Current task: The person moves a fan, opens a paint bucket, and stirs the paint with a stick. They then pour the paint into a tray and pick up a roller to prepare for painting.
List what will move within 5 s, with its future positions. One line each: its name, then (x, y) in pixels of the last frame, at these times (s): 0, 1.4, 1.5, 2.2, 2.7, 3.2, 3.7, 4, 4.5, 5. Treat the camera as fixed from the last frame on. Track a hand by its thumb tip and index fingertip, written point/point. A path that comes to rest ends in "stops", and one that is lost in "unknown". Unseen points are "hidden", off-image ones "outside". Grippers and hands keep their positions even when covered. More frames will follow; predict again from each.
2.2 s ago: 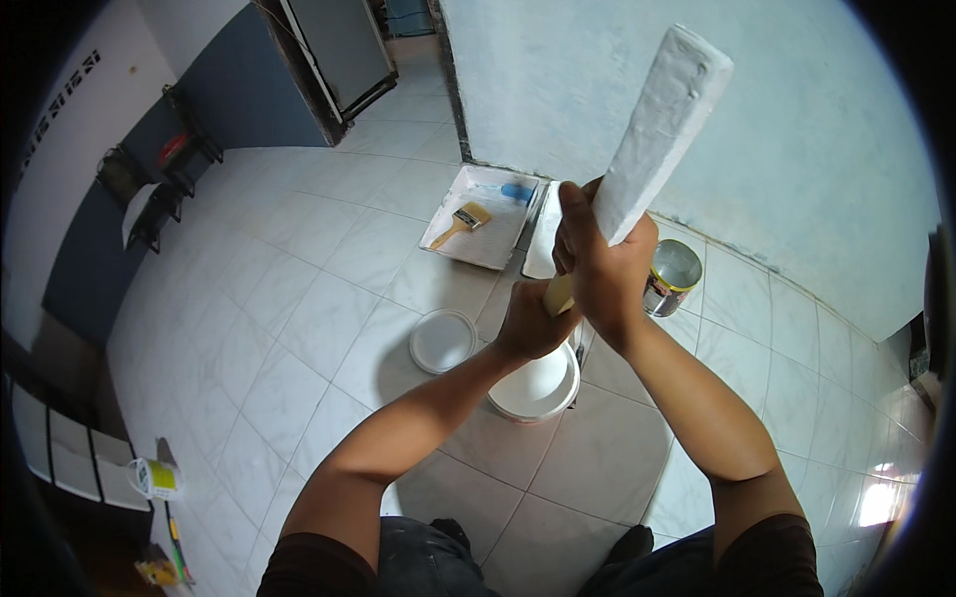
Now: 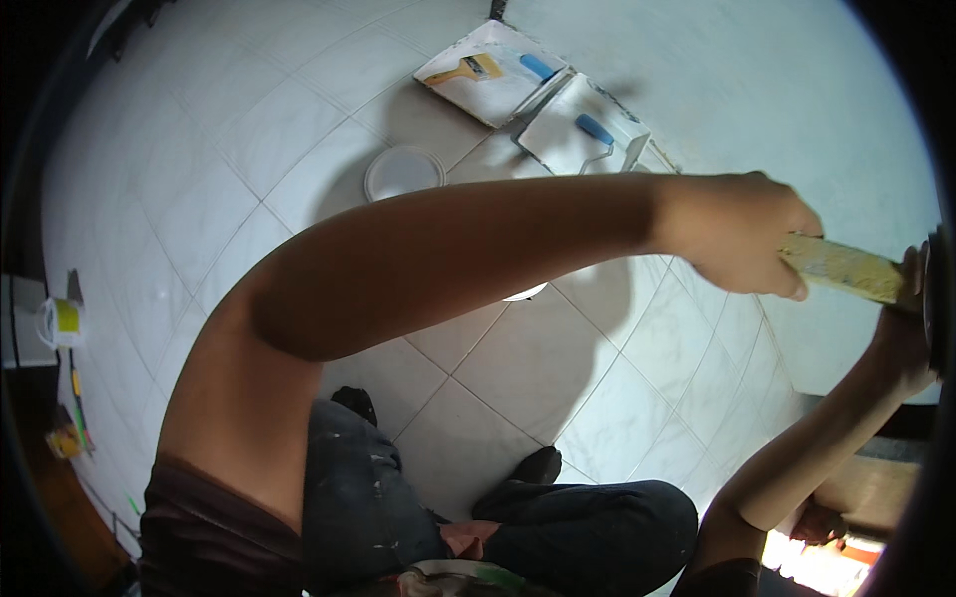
paint-stained wooden stirring stick: (799, 255) (591, 346) (598, 348) (667, 371) (659, 358) (578, 331) (587, 346) (647, 376) (675, 371) (659, 343)
left hand: (792, 297)/(791, 262) (663, 419)/(665, 386) (668, 423)/(669, 390) (744, 459)/(737, 421) (734, 440)/(715, 413) (636, 413)/(637, 381) (651, 422)/(647, 397) (712, 449)/(708, 421) (746, 458)/(744, 423) (734, 420)/(719, 397)

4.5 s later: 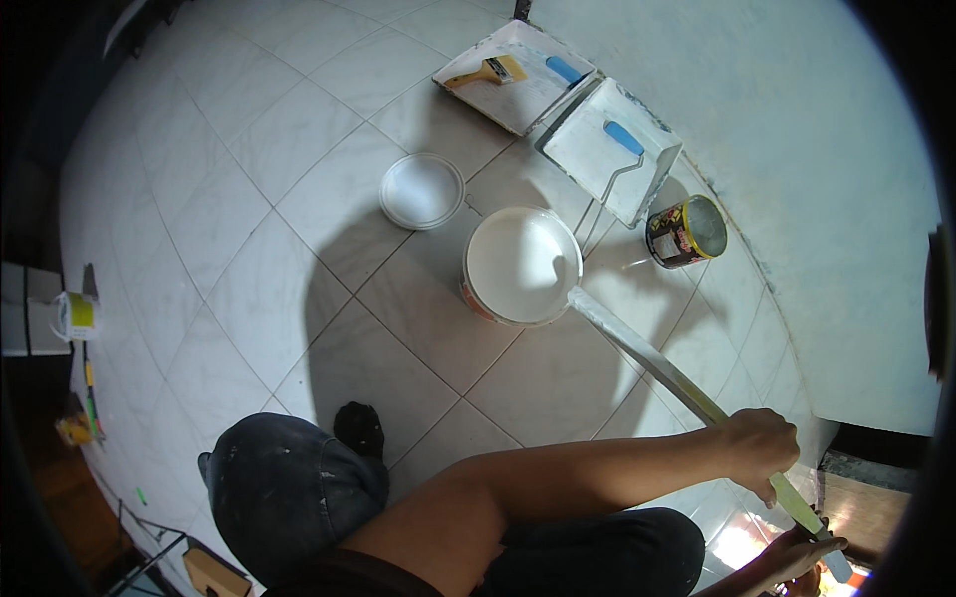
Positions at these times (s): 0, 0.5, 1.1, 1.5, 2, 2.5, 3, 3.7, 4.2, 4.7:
paint-stained wooden stirring stick: (698, 401) (684, 371) (603, 356) (676, 403) (719, 406) (719, 386) (615, 354) (683, 400) (725, 435) (811, 191)
left hand: (759, 504)/(763, 467) (752, 463)/(740, 436) (670, 426)/(650, 407) (752, 466)/(727, 450) (809, 478)/(776, 462) (788, 491)/(796, 448) (672, 427)/(667, 407) (758, 484)/(753, 460) (806, 511)/(811, 484) unknown
right hand: (820, 523)/(837, 529) (808, 513)/(802, 493) (704, 467)/(686, 455) (790, 502)/(801, 504) unknown

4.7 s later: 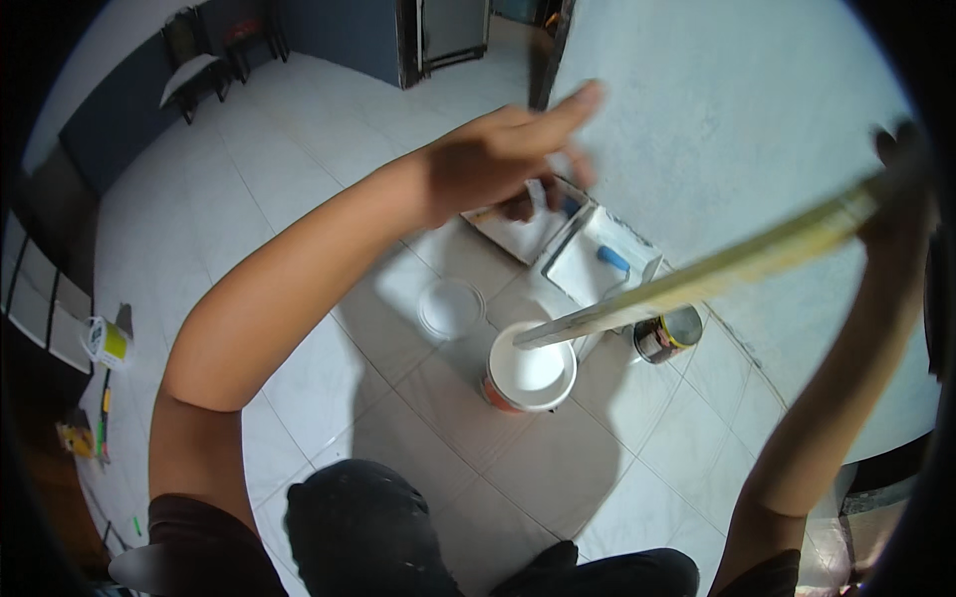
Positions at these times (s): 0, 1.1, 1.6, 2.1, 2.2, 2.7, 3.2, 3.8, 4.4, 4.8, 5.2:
paint-stained wooden stirring stick: (702, 279) (402, 372) (381, 392) (385, 390) (386, 388) (395, 379) stops
white paint bucket with orange label: (529, 367) (529, 367) (529, 367) (529, 367) (529, 367) (529, 370) (523, 377) (510, 376) hidden hidden hidden
long-handled blue paint roller: (609, 284) (609, 284) (609, 284) (609, 284) (609, 284) (609, 284) (609, 284) (609, 284) (609, 284) (614, 325) (623, 384)
left hand: (597, 95)/(580, 188) (353, 440)/(369, 409) (350, 449)/(357, 410) (351, 436)/(352, 410) (366, 435)/(362, 401) (500, 412)/(509, 341) (492, 410)/(505, 351) (481, 444)/(486, 391) unknown

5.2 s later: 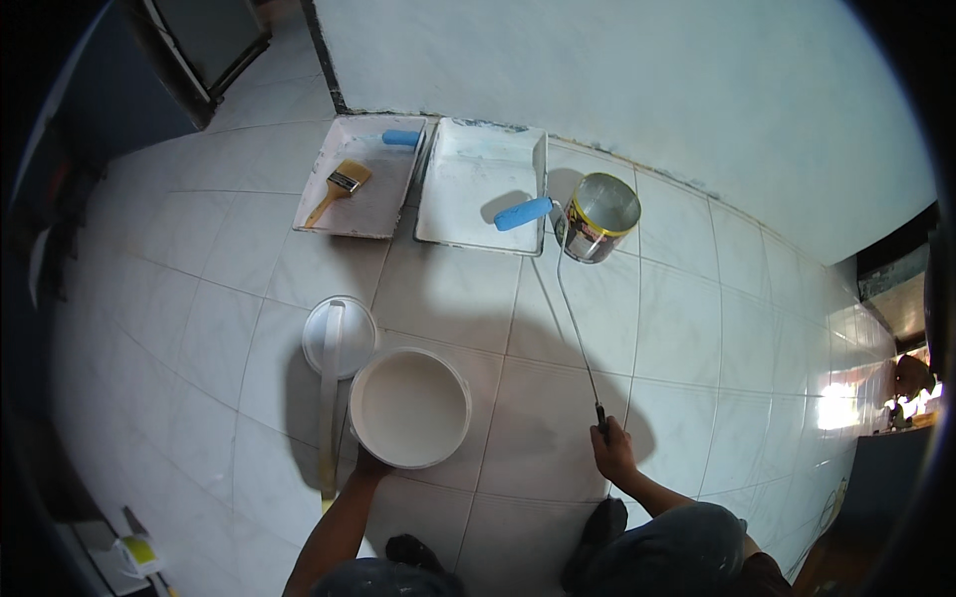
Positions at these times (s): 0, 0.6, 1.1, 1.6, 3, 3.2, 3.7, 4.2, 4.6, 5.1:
white paint bucket with orange label: hidden (406, 406) (411, 407) (411, 412) (457, 60) (457, 104) (462, 128) (472, 125) stops
long-handled blue paint roller: (569, 306) (528, 323) stops
right hand: (593, 428)/(603, 432) (553, 442)/(565, 442) (531, 451)/(539, 383) (477, 466)/(437, 359) (504, 149)/(523, 39) (485, 180)/(507, 81) (480, 185)/(489, 120) (481, 183)/(497, 128) (474, 177)/(494, 137) (472, 167)/(487, 148)

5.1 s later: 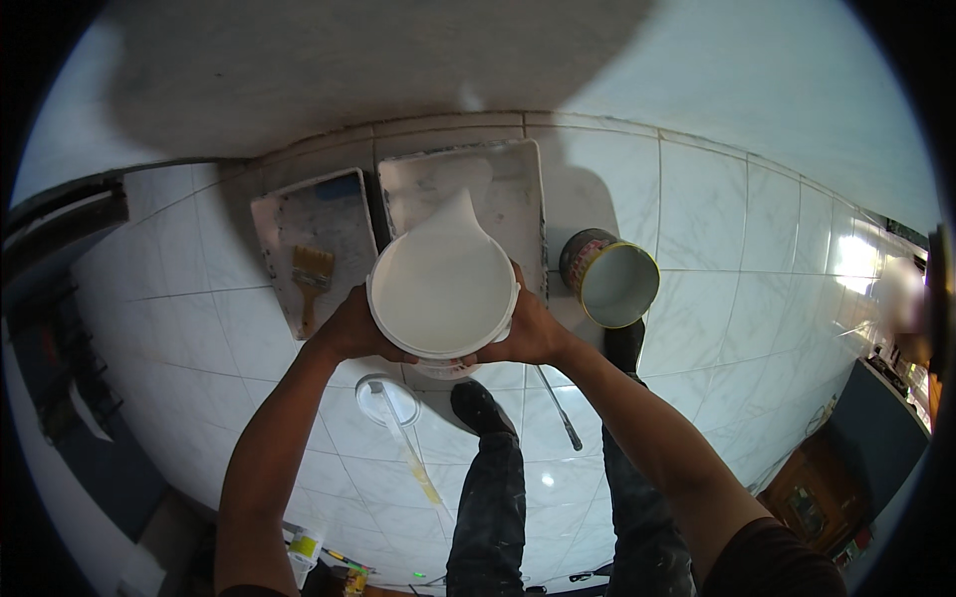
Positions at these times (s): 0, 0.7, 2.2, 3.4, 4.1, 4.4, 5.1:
white paint bucket with orange label: (442, 293) (469, 291) (497, 388) outside outside outside (358, 586)
left hand: (414, 365)/(414, 286) (434, 359)/(440, 280) (520, 479)/(391, 335) outside/(438, 592) outside outside (378, 584)/(367, 576)
right hand: (467, 368)/(469, 267) (490, 370)/(497, 268) (607, 447)/(580, 326) outside/(491, 577) outside outside (363, 581)/(345, 577)

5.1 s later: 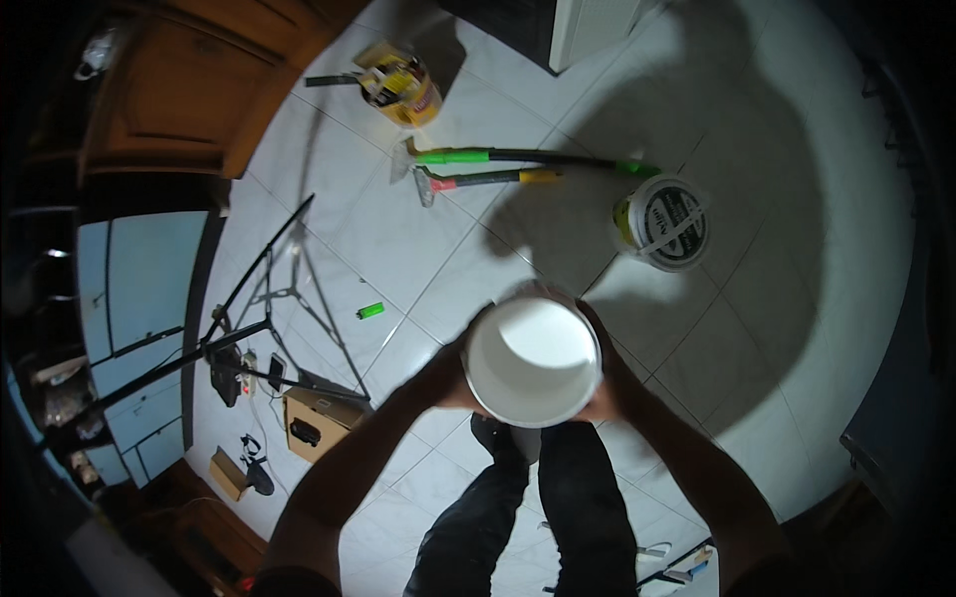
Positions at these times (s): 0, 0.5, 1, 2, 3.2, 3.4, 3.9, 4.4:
paint-stained wooden stirring stick: (611, 538) (611, 538) (611, 538) (611, 538) (605, 511) (582, 482) (549, 376) (561, 374)
white paint bucket with orange label: (532, 358) (480, 243) (483, 235) stops
round white bucket lid: (659, 547) (659, 547) (659, 547) (659, 547) (678, 497) (663, 440) (559, 281) (576, 277)
left hand: (501, 414)/(493, 313) (455, 300)/(455, 239) (483, 319)/(480, 311) (635, 525)/(629, 513) (656, 477)/(651, 472) (622, 425)/(621, 421) (506, 287)/(509, 283) (472, 402)/(468, 392)
right hand: (554, 413)/(572, 313) (499, 296)/(518, 212) (542, 328)/(586, 313) (570, 536)/(556, 542) (541, 533)/(548, 532) (530, 525)/(541, 521) (554, 453)/(561, 446) (560, 442)/(566, 431)

